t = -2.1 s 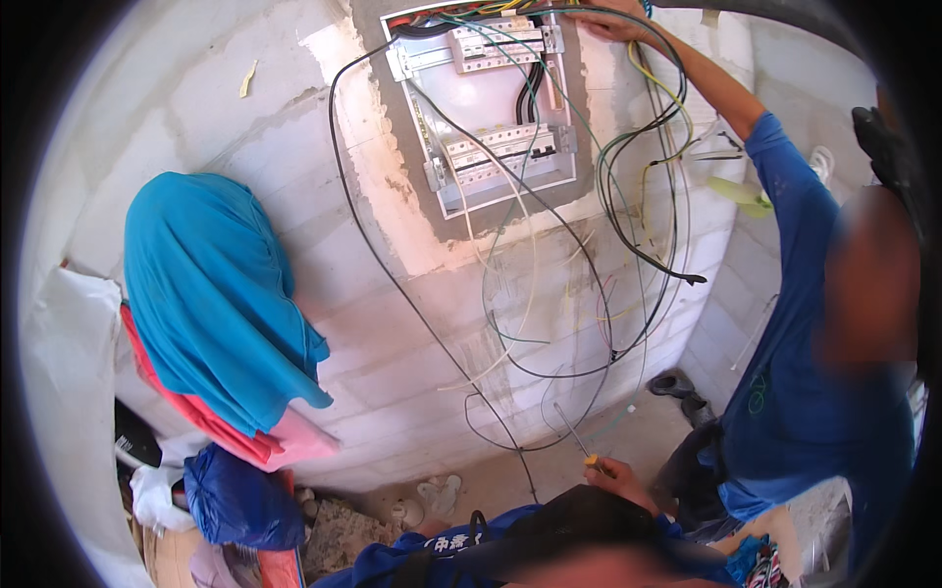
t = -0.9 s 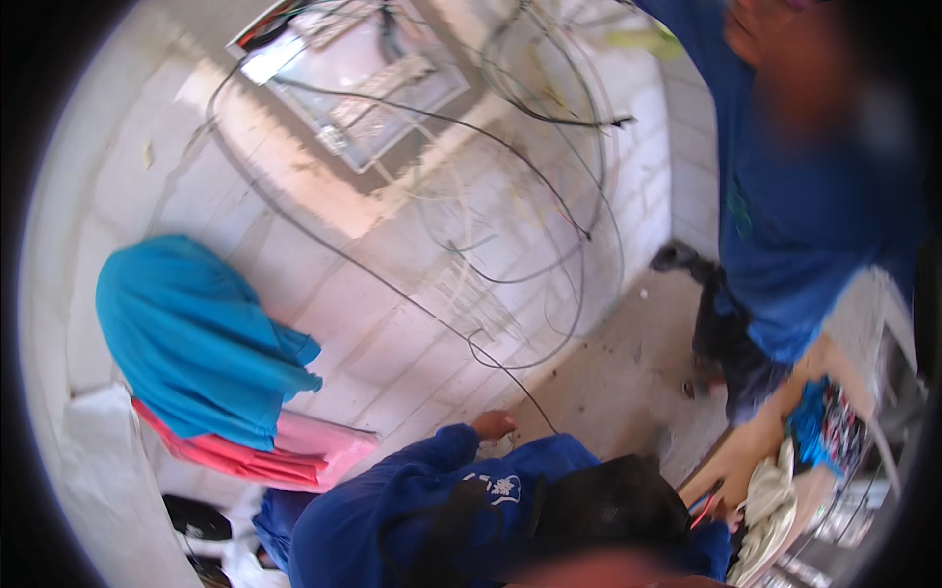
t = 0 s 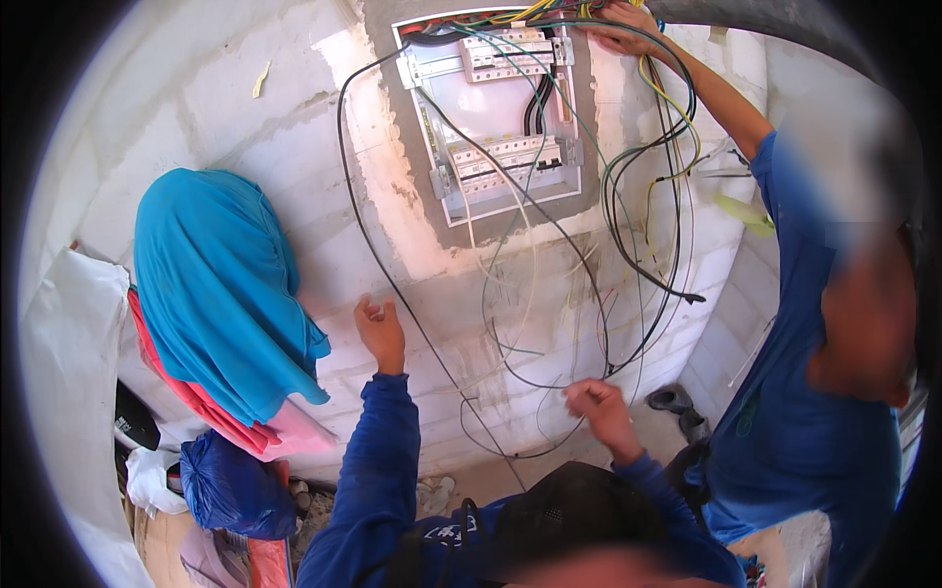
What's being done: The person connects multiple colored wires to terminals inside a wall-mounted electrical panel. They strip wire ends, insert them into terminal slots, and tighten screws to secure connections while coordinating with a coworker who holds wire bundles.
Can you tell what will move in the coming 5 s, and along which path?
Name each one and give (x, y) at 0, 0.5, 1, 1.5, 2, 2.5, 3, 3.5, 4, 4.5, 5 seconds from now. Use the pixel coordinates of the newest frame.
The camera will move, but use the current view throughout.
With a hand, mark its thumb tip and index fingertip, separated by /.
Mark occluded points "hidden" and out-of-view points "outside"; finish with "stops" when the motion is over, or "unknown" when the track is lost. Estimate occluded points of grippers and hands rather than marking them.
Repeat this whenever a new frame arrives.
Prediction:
long black wire: (677, 206) (677, 206) (677, 206) (677, 206) (585, 36) (612, 62) (586, 51) (595, 82) (622, 113) (579, 186) (560, 197)
pair of green wires: (592, 140) (592, 140) (592, 140) (592, 140) (592, 140) (592, 140) (592, 140) (592, 140) (548, 105) (606, 159) (613, 200)
left hand: (392, 300)/(369, 299) (365, 241)/(338, 234) (442, 476)/(441, 480) (411, 542)/(410, 550) (421, 530)/(420, 538) (425, 526)/(424, 533) (419, 540)/(420, 548) (414, 419)/(416, 421) (561, 108)/(531, 101) (596, 131)/(595, 126) (590, 191)/(576, 184)
right hand: (572, 390)/(565, 391) (475, 354)/(470, 351) (572, 33)/(578, 17) (549, 64)/(561, 40) (564, 65)/(575, 52) (610, 66)/(616, 45) (567, 50)/(583, 65) (590, 80)/(599, 95) (627, 120)/(621, 113) (571, 184)/(563, 173) (581, 227)/(563, 186)

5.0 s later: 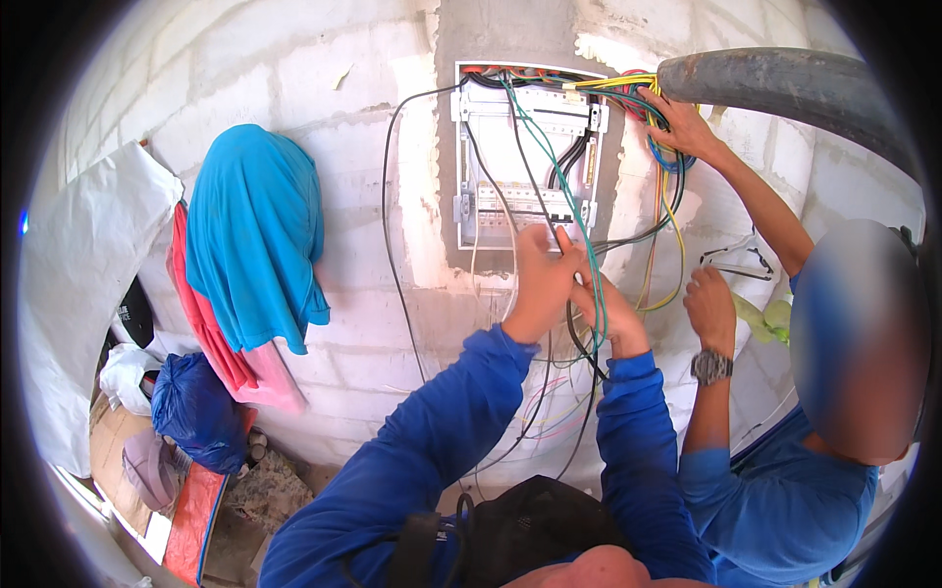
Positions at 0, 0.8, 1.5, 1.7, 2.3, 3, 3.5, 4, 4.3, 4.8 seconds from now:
long black wire: (561, 250) (451, 344) (387, 422) (399, 453) (385, 521) (413, 535) (370, 426) (419, 301) (461, 239) (432, 309)
pair of green wires: (589, 257) (476, 353) (638, 407) (617, 407) (224, 403) stops
left hand: (579, 247)/(570, 239) (495, 277)/(492, 281) (381, 421)/(388, 453) (358, 493)/(369, 517) (364, 529)/(371, 527) (341, 525)/(339, 520) (325, 467)/(332, 473) (369, 400)/(379, 409) (403, 344)/(413, 353) (393, 326)/(395, 325)
right hand: (563, 277)/(560, 239) (523, 349)/(529, 367) (644, 425)/(650, 433) (623, 439)/(649, 420) (363, 546)/(381, 523) (447, 515)/(452, 470) (452, 426)/(462, 425) (480, 365)/(488, 313) (516, 279)/(520, 228) (467, 305)/(467, 297)

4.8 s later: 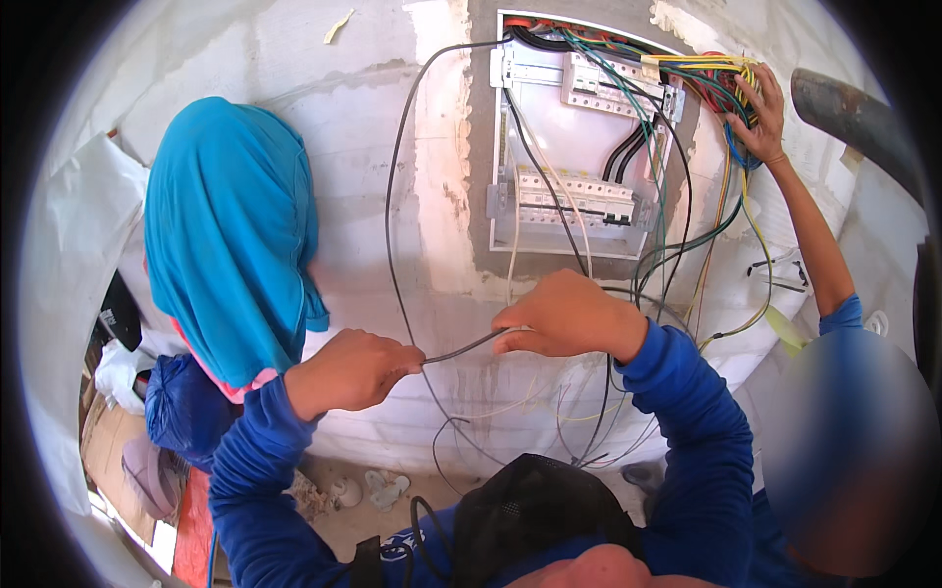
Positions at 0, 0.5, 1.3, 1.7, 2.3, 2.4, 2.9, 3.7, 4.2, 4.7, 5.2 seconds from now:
long black wire: (468, 347) (654, 71) (637, 78) (623, 82) (676, 122) (683, 132) (695, 146) (590, 47) (578, 41) (572, 40) (562, 47)
pair of green wires: (656, 184) (656, 184) (645, 125) (645, 139) (604, 61) (603, 57) (606, 55) (661, 198) (655, 235) (643, 273) (646, 273)
left hand: (414, 362)/(417, 358) (522, 139)/(498, 96) (572, 45)/(564, 60) (566, 73)/(536, 62) (586, 59)/(575, 45) (582, 62)/(567, 46) (576, 70)/(545, 50) (565, 75)/(510, 50) (559, 74)/(511, 49) (544, 46)/(538, 48) (523, 50)/(517, 55)
right hand: (509, 334)/(508, 321) (651, 75)/(656, 71) (642, 66)/(646, 63) (636, 58)/(632, 47) (607, 78)/(615, 66) (611, 78)/(622, 68) (604, 68)/(611, 63) (610, 59)/(615, 56) (598, 62)/(601, 56) (594, 50)/(599, 49) (596, 50)/(600, 54)

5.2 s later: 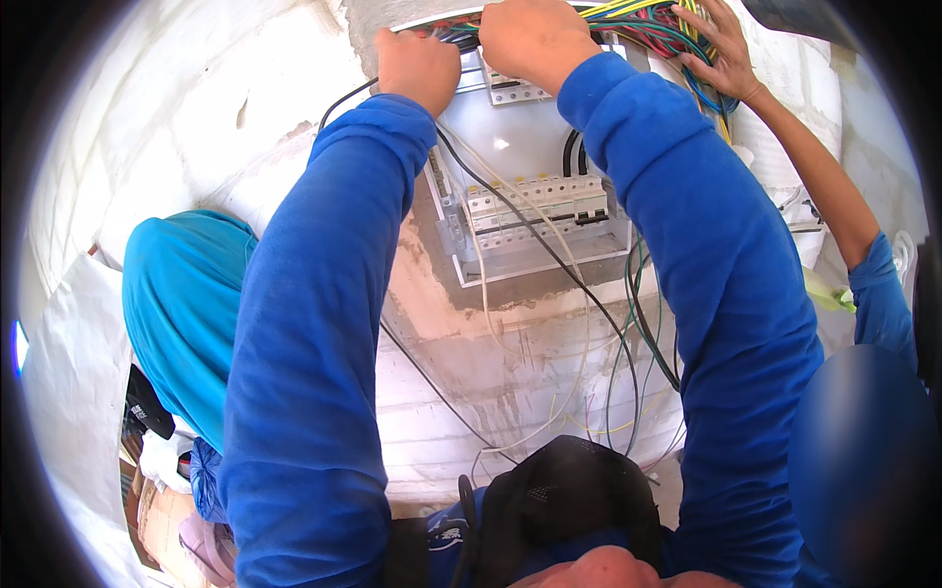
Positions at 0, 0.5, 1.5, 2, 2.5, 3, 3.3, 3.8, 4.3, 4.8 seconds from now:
long black wire: (471, 44) (469, 43) (464, 41) (467, 43) (473, 44) (480, 43) (477, 43) (479, 42) (471, 43) (733, 56)
pair of green wires: (636, 272) (636, 264) (632, 284) (633, 253) (637, 237) (481, 29) (471, 29) (470, 30) (687, 256) (684, 241)
left hand: (433, 62)/(432, 70) (436, 61)/(436, 68) (443, 61)/(444, 67) (494, 103)/(447, 65) (492, 79)/(427, 81) (493, 57)/(452, 66) (488, 51)/(441, 71) (486, 53)/(439, 77) (486, 58)/(440, 81) (490, 70)/(428, 75)
right hand: (504, 34)/(513, 37) (492, 29)/(501, 29) (495, 41)/(498, 35) (500, 48)/(496, 39) (509, 43)/(508, 37) (508, 49)/(513, 38) (503, 45)/(507, 36) (501, 45)/(511, 38) (502, 46)/(502, 39) (522, 49)/(519, 40)

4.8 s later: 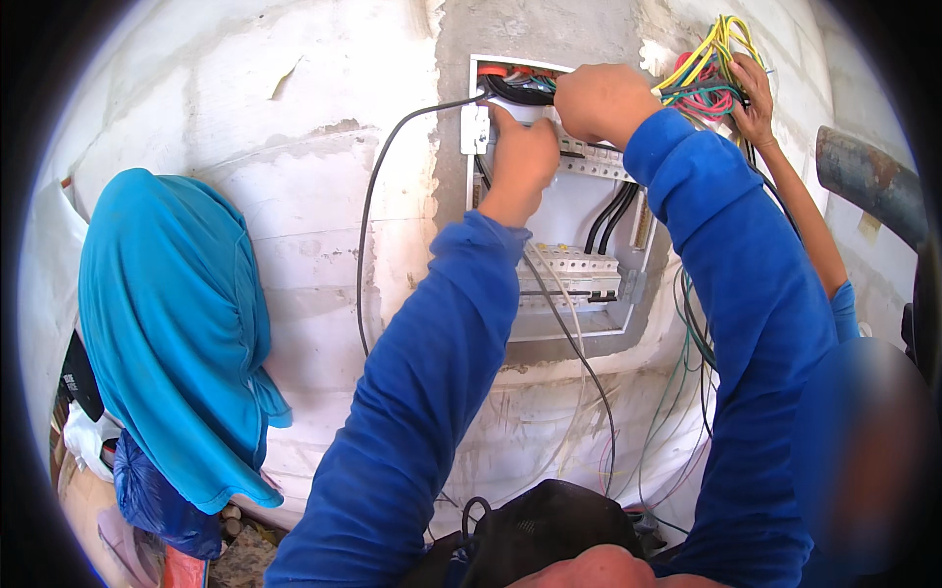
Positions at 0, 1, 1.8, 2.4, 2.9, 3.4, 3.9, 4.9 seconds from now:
long black wire: (765, 179) (759, 182) (771, 174) (775, 173) (787, 182) (778, 202) (794, 205) (775, 188)
pair of green wires: (686, 331) (684, 331) (682, 331) (676, 272) (674, 288) (672, 287) (675, 283) (672, 320)
left hand: (544, 129)/(475, 113) (548, 124)/(484, 105) (548, 125)/(482, 102) (543, 127)/(480, 97) (551, 128)/(485, 98) (549, 133)/(484, 98) (548, 131)/(485, 97) (537, 133)/(492, 115)
right hand: (587, 121)/(583, 110) (583, 123)/(588, 112) (577, 112)/(577, 103) (576, 99)/(597, 93) (583, 96)/(598, 94) (585, 102)/(600, 103) (578, 104)/(590, 103) (567, 106)/(577, 99)

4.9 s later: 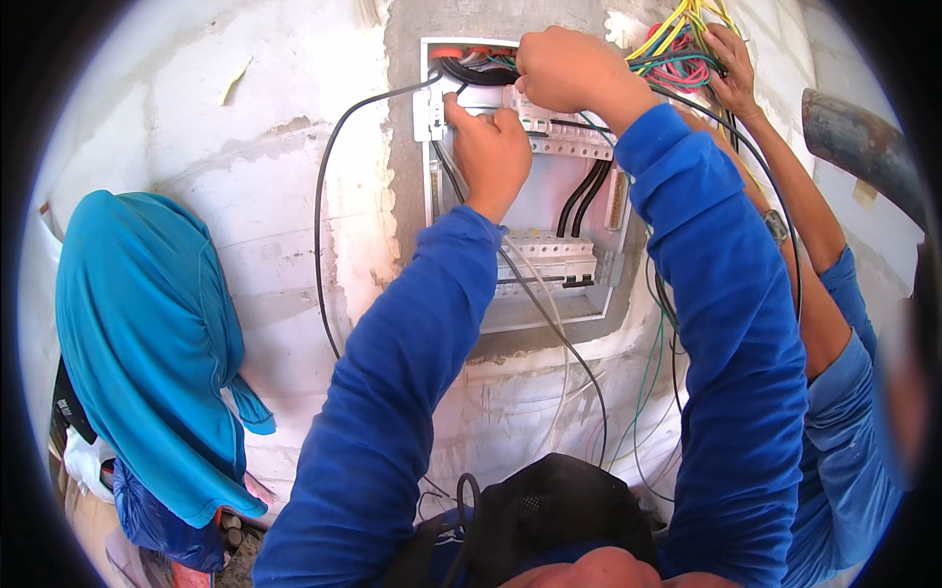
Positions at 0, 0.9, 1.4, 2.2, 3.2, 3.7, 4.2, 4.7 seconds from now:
long black wire: (758, 159) (750, 161) (733, 138) (769, 161) (747, 209) (639, 107) (684, 103) (662, 92)
pair of green wires: (655, 301) (654, 273) (641, 216) (654, 334) (638, 410) (632, 390) (636, 386) (649, 387)
left hand: (501, 115)/(453, 100) (498, 111)/(463, 93) (505, 122)/(465, 94) (522, 139)/(520, 101) (464, 81)/(454, 73) (476, 114)/(457, 101) (453, 110)/(444, 109) (465, 101)/(457, 99)
right hand: (530, 84)/(541, 76) (544, 87)/(547, 81) (528, 84)/(540, 79) (513, 75)/(524, 69) (522, 58)/(524, 55) (520, 61)/(528, 54) (551, 65)/(548, 62) (559, 61)/(559, 56)

